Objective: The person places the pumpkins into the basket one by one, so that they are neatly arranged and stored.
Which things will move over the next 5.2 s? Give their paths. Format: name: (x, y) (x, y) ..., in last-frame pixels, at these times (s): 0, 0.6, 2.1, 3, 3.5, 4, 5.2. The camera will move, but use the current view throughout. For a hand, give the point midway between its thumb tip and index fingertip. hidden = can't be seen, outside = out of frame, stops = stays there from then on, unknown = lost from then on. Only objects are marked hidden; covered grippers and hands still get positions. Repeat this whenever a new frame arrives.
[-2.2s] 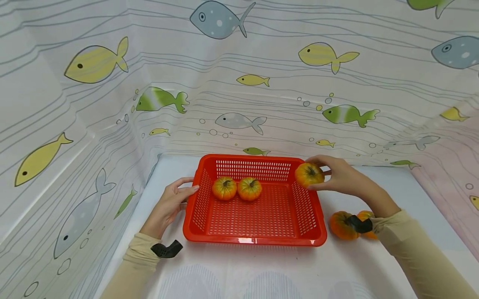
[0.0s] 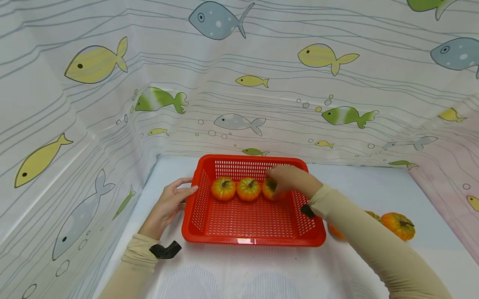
small orange pumpkin: (336, 232) (336, 232) (336, 232) (336, 232) (336, 232) (336, 232) (345, 225)
right hand: (264, 189) (264, 190) (272, 181) (299, 181) (312, 191) (322, 204) (338, 228)

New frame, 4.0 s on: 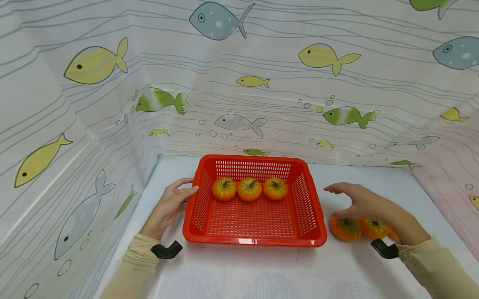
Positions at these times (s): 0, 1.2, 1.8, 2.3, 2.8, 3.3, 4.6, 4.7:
small orange pumpkin: (346, 227) (346, 226) (346, 226) (347, 218) (346, 206) (345, 196) (308, 190) (304, 190)
right hand: (323, 205) (339, 229) (338, 227) (338, 216) (341, 206) (338, 196) (302, 191) (298, 192)

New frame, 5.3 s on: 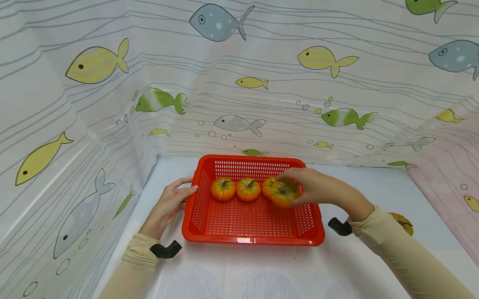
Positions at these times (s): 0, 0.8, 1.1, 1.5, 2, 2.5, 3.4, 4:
small orange pumpkin: (284, 194) (261, 200) (254, 203) (241, 207) (231, 213) (228, 216) stops
right hand: (278, 195) (253, 202) (246, 203) (234, 208) (224, 213) (221, 216) (219, 214) (221, 208)

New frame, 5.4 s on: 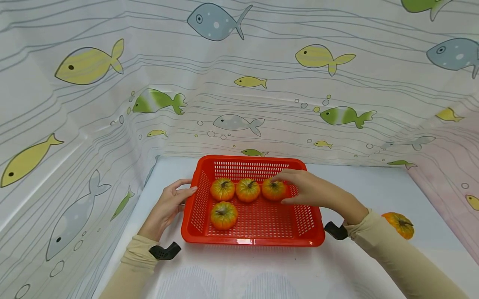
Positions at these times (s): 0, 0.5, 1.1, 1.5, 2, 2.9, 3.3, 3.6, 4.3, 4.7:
small orange pumpkin: (367, 225) (367, 225) (367, 225) (367, 225) (368, 225) (366, 224) (364, 221) (360, 219) (351, 205) (344, 195)
right hand: (272, 195) (291, 194) (322, 200) (340, 209) (357, 222) (355, 225) (354, 221) (351, 219) (342, 205) (334, 196)

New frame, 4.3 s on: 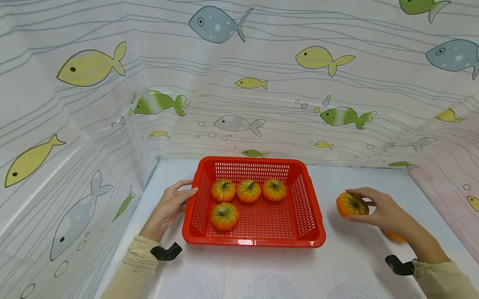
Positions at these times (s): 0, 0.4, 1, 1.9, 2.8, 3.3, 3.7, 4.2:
small orange pumpkin: (352, 205) (345, 195) (327, 189) (296, 192) (275, 199) (260, 203) (251, 208) (248, 213)
right hand: (343, 205) (335, 197) (317, 191) (285, 195) (264, 203) (250, 207) (242, 212) (239, 216)

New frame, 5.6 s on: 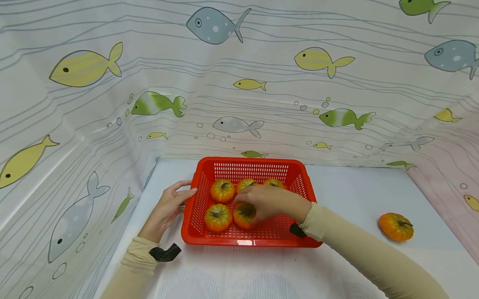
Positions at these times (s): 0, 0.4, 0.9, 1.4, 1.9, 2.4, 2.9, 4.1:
right hand: (237, 216) (244, 206) (265, 198) (292, 193) (326, 195) (352, 202) (377, 212) (390, 222)

